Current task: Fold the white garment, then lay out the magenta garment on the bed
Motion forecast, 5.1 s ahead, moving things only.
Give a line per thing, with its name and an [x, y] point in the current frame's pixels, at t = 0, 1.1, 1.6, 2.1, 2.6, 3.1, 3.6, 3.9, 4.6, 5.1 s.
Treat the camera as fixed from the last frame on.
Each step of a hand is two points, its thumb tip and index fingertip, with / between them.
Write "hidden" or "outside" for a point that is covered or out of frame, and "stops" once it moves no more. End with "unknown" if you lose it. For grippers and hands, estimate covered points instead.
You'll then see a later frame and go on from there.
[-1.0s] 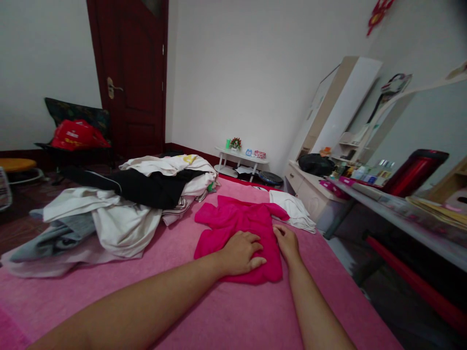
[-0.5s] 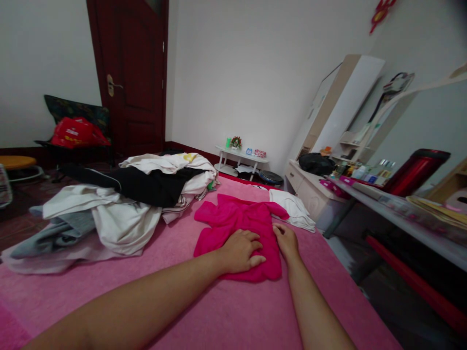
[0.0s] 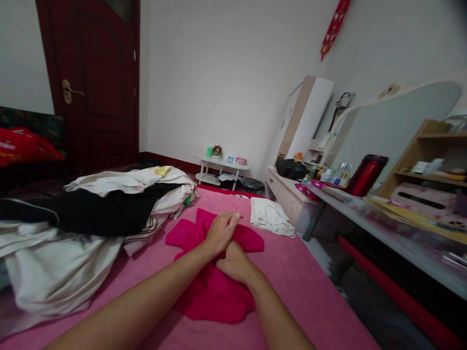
magenta shirt: [215, 272] [215, 272] [215, 272] [215, 272] [215, 272] [215, 272] [221, 268] [221, 258] [232, 265] [217, 304]
small white folded garment: [271, 216] [260, 212] [261, 207] [261, 196] [259, 200] [262, 211] stops
left hand: [237, 218]/[241, 219] [231, 229]/[230, 230] [230, 229]/[231, 230] [230, 228]/[231, 230] [229, 229]/[230, 231] [225, 229]/[228, 231] [209, 225]/[215, 217] [196, 218]/[200, 211] [214, 224]/[215, 220] [204, 213]/[204, 215]
right hand: [212, 264]/[202, 257] [266, 206]/[276, 208] [264, 216]/[272, 208] [264, 201]/[276, 199] [254, 217]/[259, 210] [254, 243]/[256, 229] [249, 233]/[245, 233] [283, 217]/[285, 217] [236, 244]/[241, 249] [228, 256]/[217, 242]

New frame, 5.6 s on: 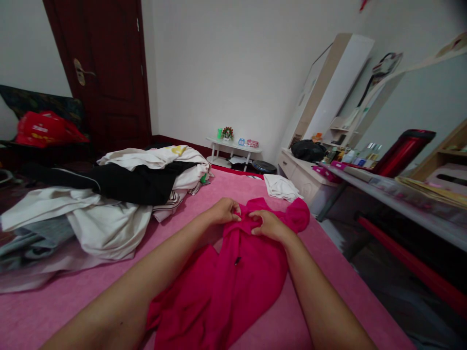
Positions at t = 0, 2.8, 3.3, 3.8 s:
magenta shirt: [230, 272] [245, 207] [247, 207] [252, 198]
left hand: [241, 219]/[239, 216] [209, 188]/[207, 182] [218, 226]/[212, 217] [213, 181]/[210, 178]

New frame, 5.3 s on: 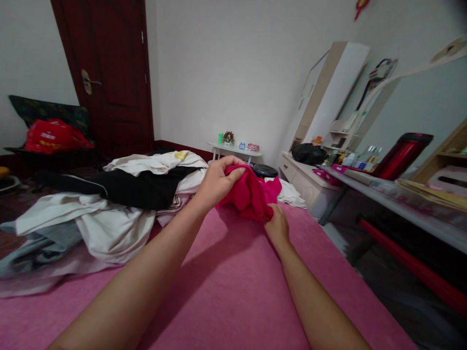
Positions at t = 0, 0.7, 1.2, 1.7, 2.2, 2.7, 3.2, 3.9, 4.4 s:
magenta shirt: [248, 193] [268, 181] [243, 265] [245, 262] [247, 255] [243, 247] [241, 244] [234, 250] [235, 242]
right hand: [265, 215]/[266, 204] [365, 182]/[369, 169] [398, 217]/[342, 197] [290, 221]/[295, 216] [288, 205]/[292, 205] [290, 199]/[291, 194] [272, 200]/[278, 196] [274, 200]/[274, 199] [274, 198]/[273, 198]

